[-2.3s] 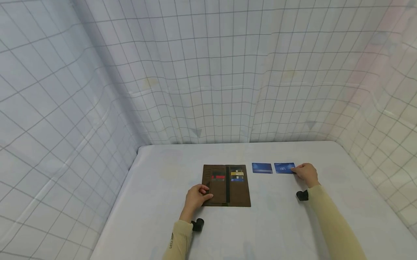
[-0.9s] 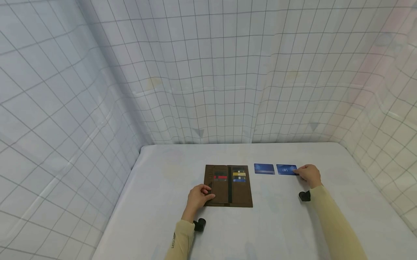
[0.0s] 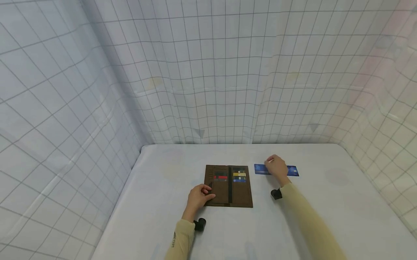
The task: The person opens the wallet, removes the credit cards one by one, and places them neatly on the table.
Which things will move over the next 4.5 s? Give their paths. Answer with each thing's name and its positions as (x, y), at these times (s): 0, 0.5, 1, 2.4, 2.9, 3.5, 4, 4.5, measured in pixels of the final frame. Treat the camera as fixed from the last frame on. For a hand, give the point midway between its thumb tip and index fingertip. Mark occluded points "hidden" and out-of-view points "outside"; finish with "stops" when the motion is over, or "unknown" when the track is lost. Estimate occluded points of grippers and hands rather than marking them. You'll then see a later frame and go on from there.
right hand: (261, 162) (222, 171) (217, 175) stops

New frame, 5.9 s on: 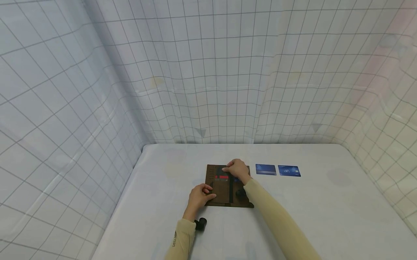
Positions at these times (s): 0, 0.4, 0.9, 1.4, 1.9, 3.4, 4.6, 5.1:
black card: (223, 171) (223, 171) (224, 170) (224, 169) (224, 169) (227, 165) (280, 155) (307, 163)
right hand: (219, 169) (219, 168) (219, 167) (220, 166) (221, 164) (226, 161) (281, 155) (307, 163)

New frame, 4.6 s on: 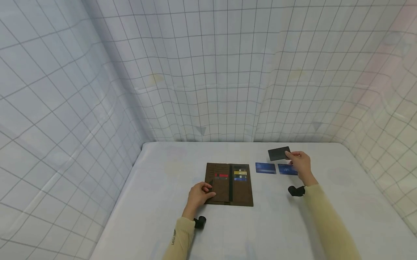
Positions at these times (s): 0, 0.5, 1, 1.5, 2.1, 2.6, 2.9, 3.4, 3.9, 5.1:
black card: (280, 154) (307, 162) (315, 169) (315, 172) stops
right hand: (281, 153) (307, 162) (314, 170) (319, 174) (322, 177) (319, 177) (317, 176) (301, 166) (261, 161) (218, 176)

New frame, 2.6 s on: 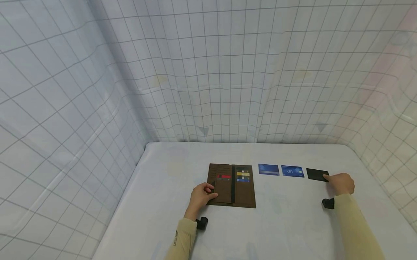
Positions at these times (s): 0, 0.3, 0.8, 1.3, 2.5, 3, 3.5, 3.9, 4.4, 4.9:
right hand: (324, 179) (322, 178) (305, 167) (264, 163) (220, 177) stops

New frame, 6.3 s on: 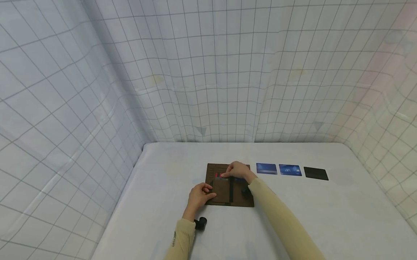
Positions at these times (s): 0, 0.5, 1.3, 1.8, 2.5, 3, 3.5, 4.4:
red card with dark stripe: (222, 175) (222, 175) (222, 175) (223, 174) (222, 173) (223, 172) (225, 168) (231, 169)
right hand: (218, 175) (218, 175) (218, 175) (218, 175) (218, 172) (220, 167) (224, 163) (231, 164)

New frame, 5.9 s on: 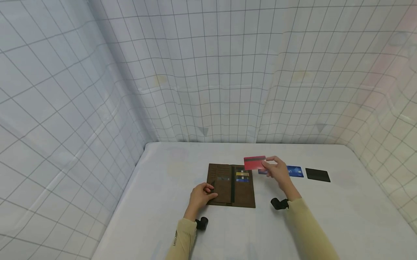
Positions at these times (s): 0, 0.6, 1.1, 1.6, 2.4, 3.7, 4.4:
red card with dark stripe: (255, 162) (267, 171) (269, 177) (270, 180) stops
right hand: (257, 161) (269, 169) (271, 174) (271, 178) (272, 185) (273, 186) (270, 183)

